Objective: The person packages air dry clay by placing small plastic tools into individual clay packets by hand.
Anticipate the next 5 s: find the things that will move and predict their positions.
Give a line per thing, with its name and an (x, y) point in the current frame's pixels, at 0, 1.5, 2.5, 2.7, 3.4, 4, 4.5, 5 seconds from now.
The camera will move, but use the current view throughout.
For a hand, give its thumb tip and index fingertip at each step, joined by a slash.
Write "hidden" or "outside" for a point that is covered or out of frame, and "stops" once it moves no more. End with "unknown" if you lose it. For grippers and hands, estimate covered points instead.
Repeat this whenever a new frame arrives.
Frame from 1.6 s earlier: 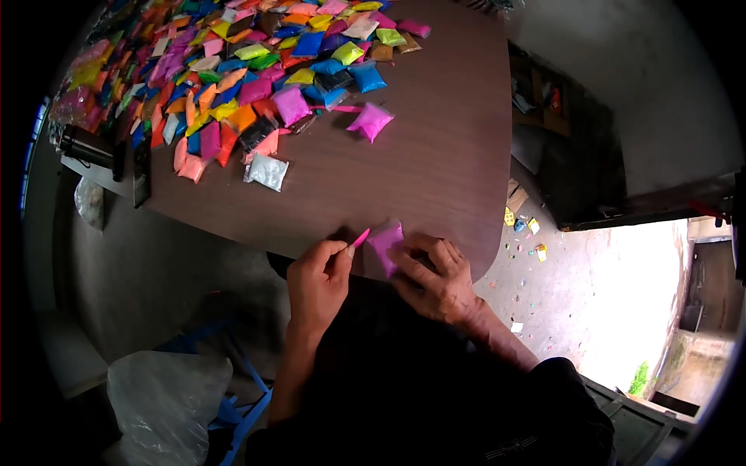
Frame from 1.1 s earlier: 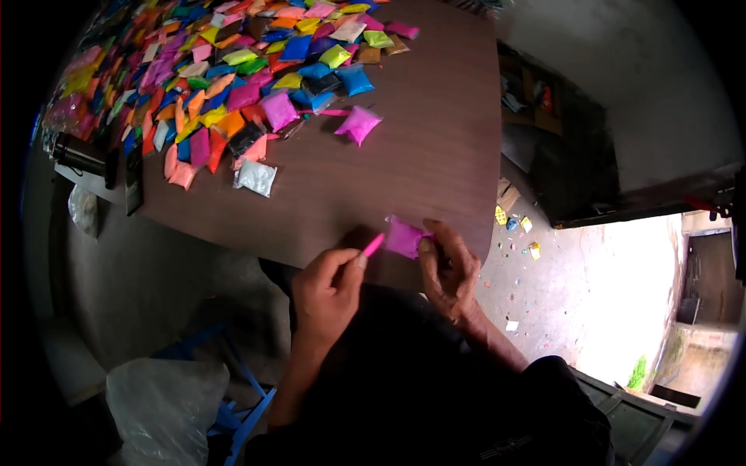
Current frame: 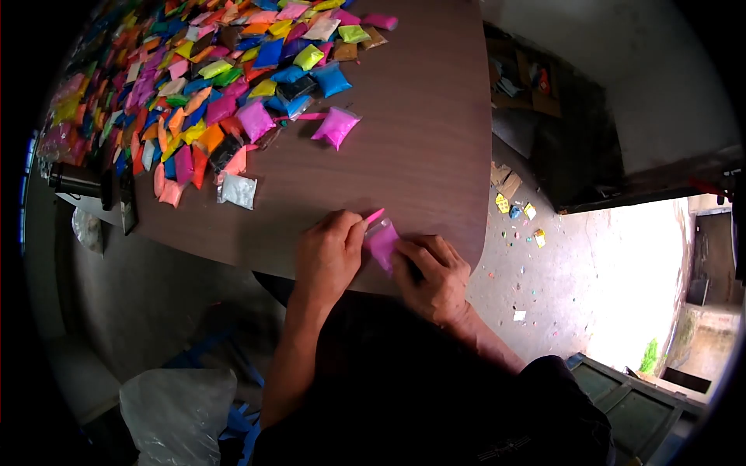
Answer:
pink plastic clay tool: (368, 220) (310, 222) (310, 231) (290, 213) (291, 210) (292, 208) (307, 213) (286, 212)
magenta clay packet: (384, 245) (382, 145) (360, 130) stops
left hand: (363, 221)/(357, 223) (305, 233)/(298, 233) (310, 239)/(305, 236) (288, 233)/(286, 221) (293, 222)/(288, 213) (292, 219)/(289, 212) (303, 234)/(303, 207) (288, 238)/(279, 212)
right hand: (399, 257)/(402, 242) (365, 163)/(374, 139) (315, 134)/(315, 118) (267, 159)/(259, 145) (240, 173)/(234, 160) (230, 147)/(226, 137) (148, 92)/(146, 86) (148, 98)/(145, 94)

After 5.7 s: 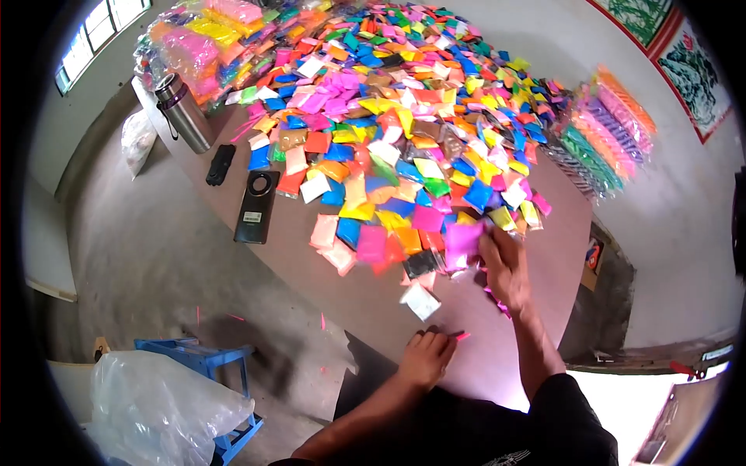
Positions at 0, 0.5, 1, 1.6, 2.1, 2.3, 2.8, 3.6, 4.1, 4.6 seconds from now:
magenta clay packet: (464, 241) (475, 349) (482, 368) (488, 370) (488, 368) (491, 366) (489, 371) (482, 376) (487, 370) (494, 366)
left hand: (448, 356)/(453, 342) (455, 356)/(448, 342) (482, 368)/(477, 364) (487, 364)/(483, 364) (480, 367)/(476, 367) (494, 371)/(490, 367) (492, 371)/(488, 368) (478, 363)/(475, 365) (484, 367)/(480, 369) (491, 369)/(485, 371)
right hand: (484, 236)/(478, 245) (486, 340)/(478, 342) (494, 364)/(489, 359) (502, 362)/(492, 363) (501, 360)/(495, 357) (501, 360)/(494, 358) (495, 366)/(493, 363) (489, 371)/(486, 365) (491, 369)/(489, 358) (498, 364)/(494, 356)

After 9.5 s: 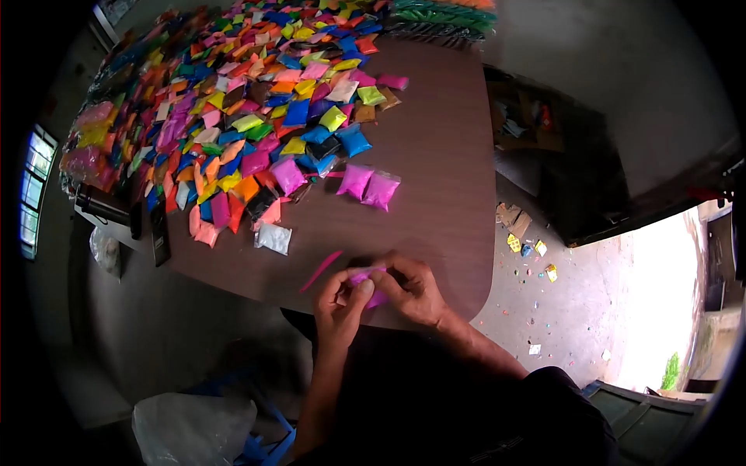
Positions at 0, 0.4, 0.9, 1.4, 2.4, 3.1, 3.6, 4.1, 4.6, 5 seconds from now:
pink plastic clay tool: (322, 270) (322, 270) (322, 270) (322, 270) (327, 261) (371, 265) (405, 268) (409, 253) (405, 278) (396, 278)
magenta clay packet: (368, 287) (371, 279) (372, 276) (374, 274) (412, 275) stops
left hand: (364, 278)/(364, 274) (370, 281)/(370, 282) (376, 284)/(376, 283) (375, 286)/(374, 282) (320, 271)/(316, 266) (394, 273)/(394, 267) (397, 273)/(397, 270) (403, 258)/(400, 258) (398, 286)/(396, 281) (390, 286)/(385, 287)
right hand: (376, 276)/(372, 268) (375, 273)/(374, 266) (379, 270)/(377, 263) (381, 270)/(378, 261) (427, 262)/(431, 252) (414, 288)/(417, 270) (418, 294)/(419, 282) (421, 293)/(419, 282) (422, 289)/(421, 279) (426, 287)/(422, 277)

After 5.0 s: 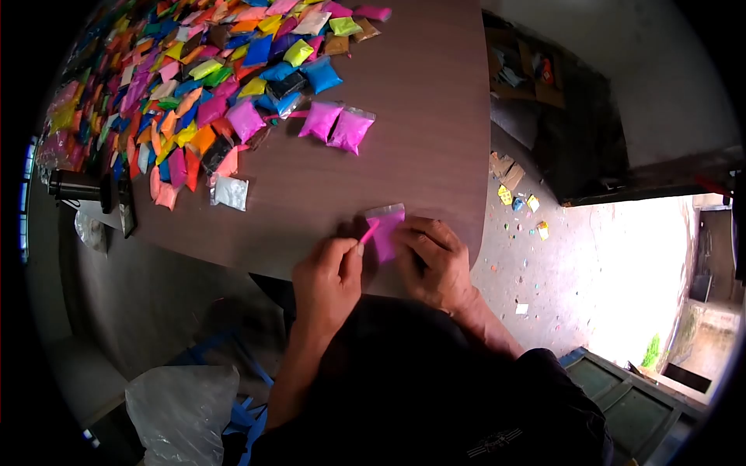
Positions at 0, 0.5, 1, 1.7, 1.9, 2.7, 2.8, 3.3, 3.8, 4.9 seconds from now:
pink plastic clay tool: (366, 236) (339, 236) (339, 242) (351, 240) (354, 242) (352, 238) (353, 238) (359, 233) hidden (361, 234)
left hand: (359, 246)/(352, 247) (332, 245)/(326, 241) (331, 248)/(331, 241) (345, 249)/(343, 243) (348, 250)/(345, 245) (346, 243)/(343, 240) (347, 243)/(344, 239) (352, 240)/(351, 236) (362, 233)/(357, 230) (351, 237)/(346, 236)
right hand: (403, 248)/(398, 236) (394, 251)/(397, 238) (390, 263)/(384, 245) (381, 257)/(380, 243) (382, 256)/(380, 242) (381, 256)/(378, 241) (381, 256)/(378, 242) (381, 257)/(380, 242) (383, 256)/(380, 242) (383, 260)/(386, 246)

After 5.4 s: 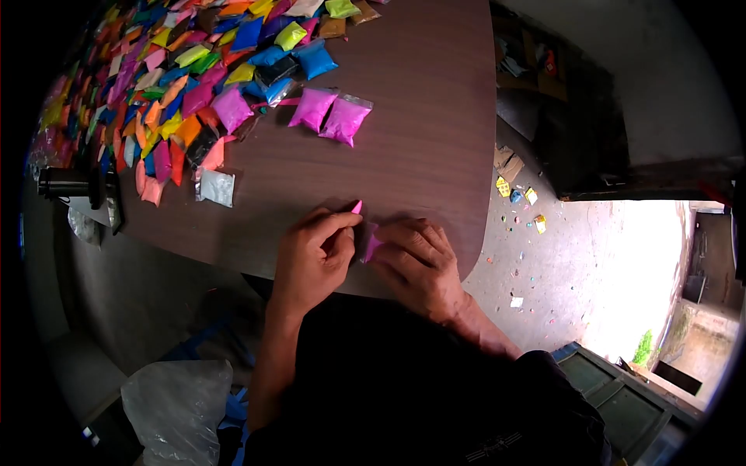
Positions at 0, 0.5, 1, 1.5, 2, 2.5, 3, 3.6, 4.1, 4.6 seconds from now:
pink plastic clay tool: (356, 211) (359, 215) (353, 214) (277, 232) (201, 307) (196, 311) (305, 279) (311, 251) (336, 293) (280, 277)
left hand: (349, 228)/(355, 216) (356, 229)/(355, 224) (351, 226)/(350, 223) (275, 251)/(276, 245) (203, 317)/(205, 314) (196, 320)/(193, 312) (297, 283)/(295, 276) (301, 256)/(301, 252) (318, 303)/(325, 286) (273, 290)/(271, 274)
right hand: (381, 264)/(382, 251) (378, 267)/(381, 253) (378, 265)/(381, 253) (377, 264)/(382, 253) (376, 260)/(375, 252) (373, 262)/(377, 253) (372, 272)/(369, 260) (374, 272)/(366, 252) (339, 300)/(339, 294) (540, 232)/(539, 238)

